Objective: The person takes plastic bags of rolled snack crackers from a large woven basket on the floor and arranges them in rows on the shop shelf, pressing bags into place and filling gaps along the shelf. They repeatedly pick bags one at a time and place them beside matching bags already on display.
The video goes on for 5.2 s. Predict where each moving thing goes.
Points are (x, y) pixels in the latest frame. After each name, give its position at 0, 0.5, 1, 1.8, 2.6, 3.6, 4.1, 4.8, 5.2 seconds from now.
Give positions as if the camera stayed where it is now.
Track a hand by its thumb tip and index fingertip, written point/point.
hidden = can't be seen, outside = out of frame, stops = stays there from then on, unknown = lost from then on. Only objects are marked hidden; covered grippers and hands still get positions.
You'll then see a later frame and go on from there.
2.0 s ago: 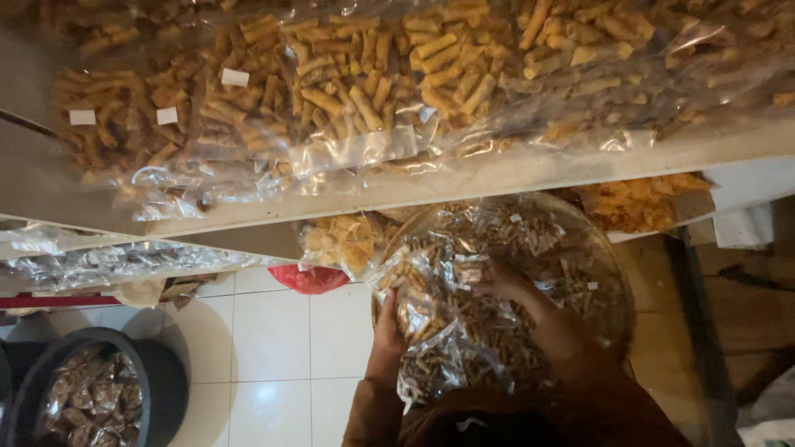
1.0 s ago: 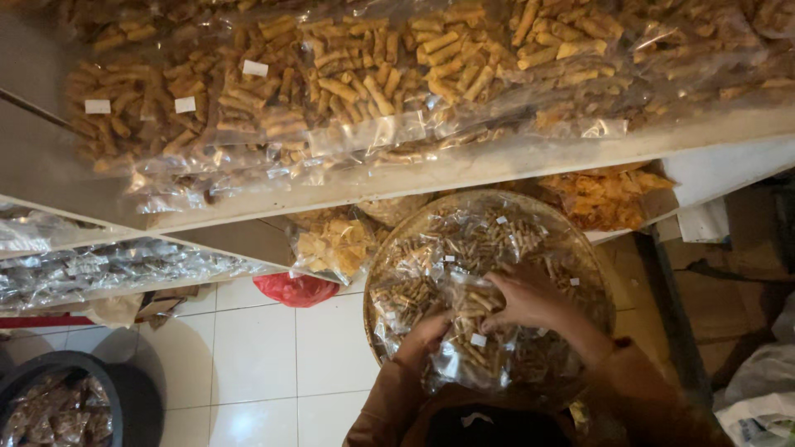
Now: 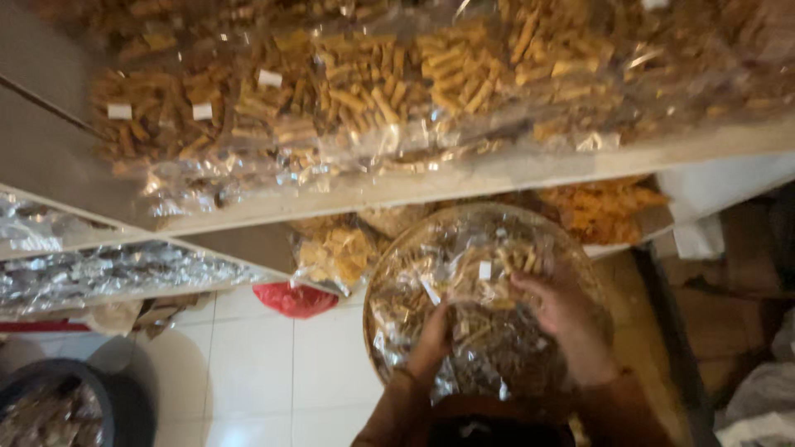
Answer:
clear bag of rolled crackers: (455, 304) (460, 311) (461, 306) (529, 257) (629, 5) outside (645, 7) hidden hidden
clear bag of rolled crackers: (499, 271) (479, 293) (469, 296) (573, 266) outside outside outside hidden hidden
clear bag of rolled crackers: hidden hidden hidden hidden hidden hidden hidden (512, 311) (512, 292)
left hand: (449, 287)/(468, 287) (448, 286)/(459, 281) (456, 291)/(453, 290) (539, 250)/(532, 229) outside outside (597, 174)/(600, 128) (458, 347)/(442, 312) (447, 327)/(435, 305)
right hand: (518, 273)/(521, 250) (503, 282)/(511, 275) (472, 307)/(492, 277) (584, 293)/(629, 206) outside (719, 111)/outside (743, 193)/outside (483, 324)/(513, 298) (506, 300)/(518, 294)

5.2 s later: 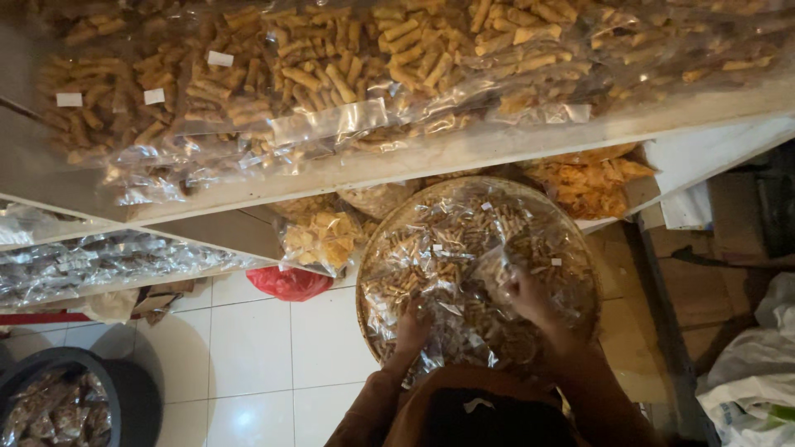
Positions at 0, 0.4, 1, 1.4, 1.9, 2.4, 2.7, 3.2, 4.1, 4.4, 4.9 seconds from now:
clear bag of rolled crackers: (499, 271) (488, 266) (485, 287) (401, 275) (385, 298) (392, 291) (398, 289) (407, 303) (409, 300) (411, 297) (405, 304)
clear bag of rolled crackers: hidden hidden hidden hidden (482, 273) (481, 270) (469, 274) (433, 287) (417, 293) (418, 291) (412, 296)
clear bag of rolled crackers: hidden hidden hidden hidden hidden hidden hidden hidden (522, 320) (519, 288) (512, 283)
left hand: (436, 307)/(424, 286) (482, 286)/(471, 264) (397, 268)/(391, 259) (392, 275)/(399, 267) (384, 291)/(382, 288) (392, 286)/(394, 285) (412, 281)/(418, 291) (400, 278)/(426, 272) (410, 288)/(420, 282) (413, 288)/(424, 289) (414, 292)/(420, 290)
right hand: (493, 278)/(505, 272) (502, 274)/(525, 245) (497, 272)/(505, 256) (438, 260)/(444, 248) (454, 300)/(440, 274) (491, 293)/(491, 260) (483, 286)/(489, 262) (455, 290)/(450, 282) (499, 350)/(501, 306) (507, 291)/(496, 272) (511, 259)/(509, 239)

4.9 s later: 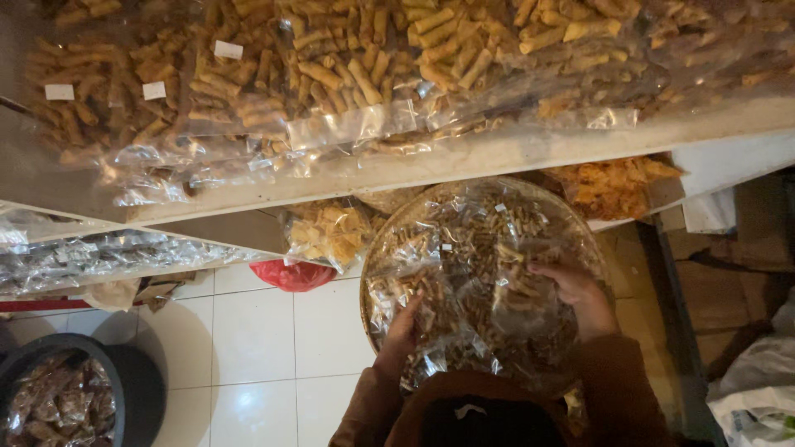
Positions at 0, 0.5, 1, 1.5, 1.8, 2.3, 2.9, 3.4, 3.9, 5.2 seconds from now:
clear bag of rolled crackers: (412, 300) (431, 288) (419, 273) (424, 287) (434, 289) (416, 299) (421, 310) (434, 298) (431, 292) (441, 257)
clear bag of rolled crackers: (420, 293) (436, 282) (425, 267) (430, 281) (441, 283) (421, 294) (427, 304) (439, 292) (434, 285) (443, 247)
clear bag of rolled crackers: (524, 283) (457, 278) (466, 297) (487, 292) (454, 267) (426, 291) (436, 300) (445, 288) (438, 281) (444, 246)
left hand: (422, 289)/(427, 286) (440, 275)/(459, 273) (426, 267)/(429, 264) (429, 278)/(440, 278) (417, 270)/(445, 261) (409, 288)/(424, 281) (420, 293)/(434, 288) (427, 288)/(440, 283) (423, 280)/(440, 275) (406, 258)/(456, 243)
right hand: (525, 259)/(523, 238) (462, 284)/(471, 236) (482, 302)/(473, 272) (520, 270)/(517, 250) (479, 274)/(479, 258) (528, 249)/(524, 257) (525, 280)/(535, 250) (534, 277)/(551, 249) (549, 268)/(545, 241) (452, 330)/(429, 297)

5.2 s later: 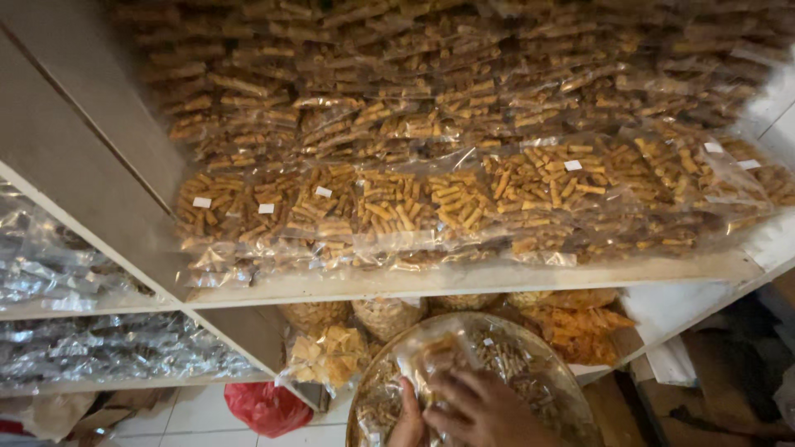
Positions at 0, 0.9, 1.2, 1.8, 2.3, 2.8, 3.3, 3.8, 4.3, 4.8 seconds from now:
clear bag of rolled crackers: (435, 385) (455, 356) (427, 310) (384, 233) (392, 239) (397, 178) (388, 192) (378, 190) (387, 193) (387, 193)
clear bag of rolled crackers: (437, 375) (431, 320) (423, 266) (449, 184) stops
clear bag of rolled crackers: (441, 366) (509, 175) (503, 179) stops
left hand: (403, 382)/(449, 373) (425, 322)/(431, 311) (416, 273)/(425, 257) (362, 228)/(358, 210) (370, 228)/(382, 216) (346, 222)/(338, 182) (374, 226)/(365, 201) (397, 208)/(368, 187) (385, 223)/(357, 194) (411, 373)/(396, 343)
right hand: outside/(427, 414) (503, 203)/(496, 164) (464, 353)/(437, 299) (442, 221)/(441, 172) (420, 302)/(398, 245) (402, 199)/(379, 178) (397, 247)/(389, 198) (365, 174)/(375, 157) (469, 219)/(467, 198) (484, 411)/(490, 395)

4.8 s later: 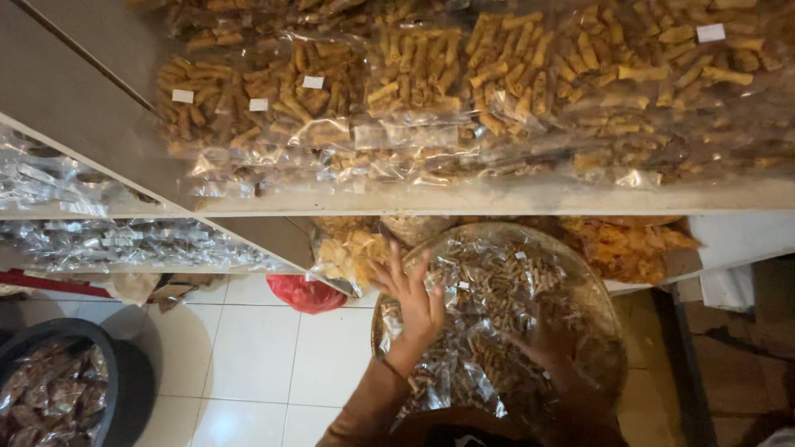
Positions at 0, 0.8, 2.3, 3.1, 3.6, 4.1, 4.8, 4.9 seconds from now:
clear bag of rolled crackers: hidden (508, 312) (523, 295) (487, 292) (474, 296) (481, 288) (477, 280) (460, 286)
left hand: (438, 283)/(423, 252) (491, 323)/(488, 315) (440, 284)/(442, 281) (464, 291)/(456, 287) (469, 294)/(468, 289) (485, 310)/(481, 301) (484, 312)/(473, 293) (471, 304)/(465, 293)
right hand: (511, 315)/(519, 301) (524, 280)/(526, 288) (540, 301)/(540, 274) (511, 303)/(513, 281) (491, 320)/(493, 293) (490, 299)/(495, 301) (495, 281)/(514, 261) (491, 282)/(518, 257)

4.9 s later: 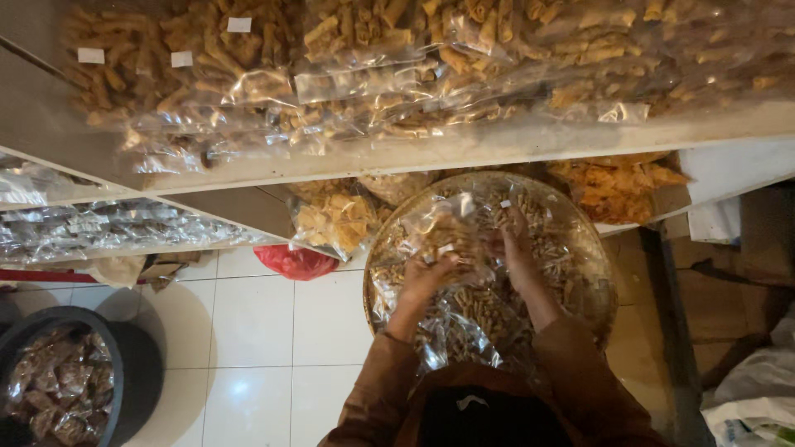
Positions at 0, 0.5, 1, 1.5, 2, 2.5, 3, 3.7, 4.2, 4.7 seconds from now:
clear bag of rolled crackers: (445, 241) (423, 251) (439, 247) (425, 240) (409, 251) (430, 251) (441, 247) (435, 252) (420, 262) (225, 136)
clear bag of rolled crackers: (484, 304) (495, 291) (471, 237) (428, 227) (411, 240) (434, 244) (444, 240) (440, 246) (423, 256) (206, 132)
clear bag of rolled crackers: hidden hidden hidden hidden (480, 275) (470, 245) (454, 237) (502, 239) (441, 265) (338, 65)
left hand: (457, 258)/(451, 247) (418, 247)/(404, 241) (461, 262)/(443, 235) (434, 247)/(408, 235) (418, 255)/(378, 240) (441, 255)/(439, 243) (433, 252)/(443, 254) (427, 262)/(460, 253) (437, 278)/(422, 264) (256, 170)/(254, 149)
right hand: (476, 235)/(503, 206) (476, 283)/(492, 259) (475, 254)/(497, 218) (470, 232)/(491, 192) (465, 268)/(482, 257) (483, 249)/(498, 225) (462, 271)/(467, 242) (530, 247)/(544, 217) (490, 276)/(496, 248) (371, 98)/(389, 57)

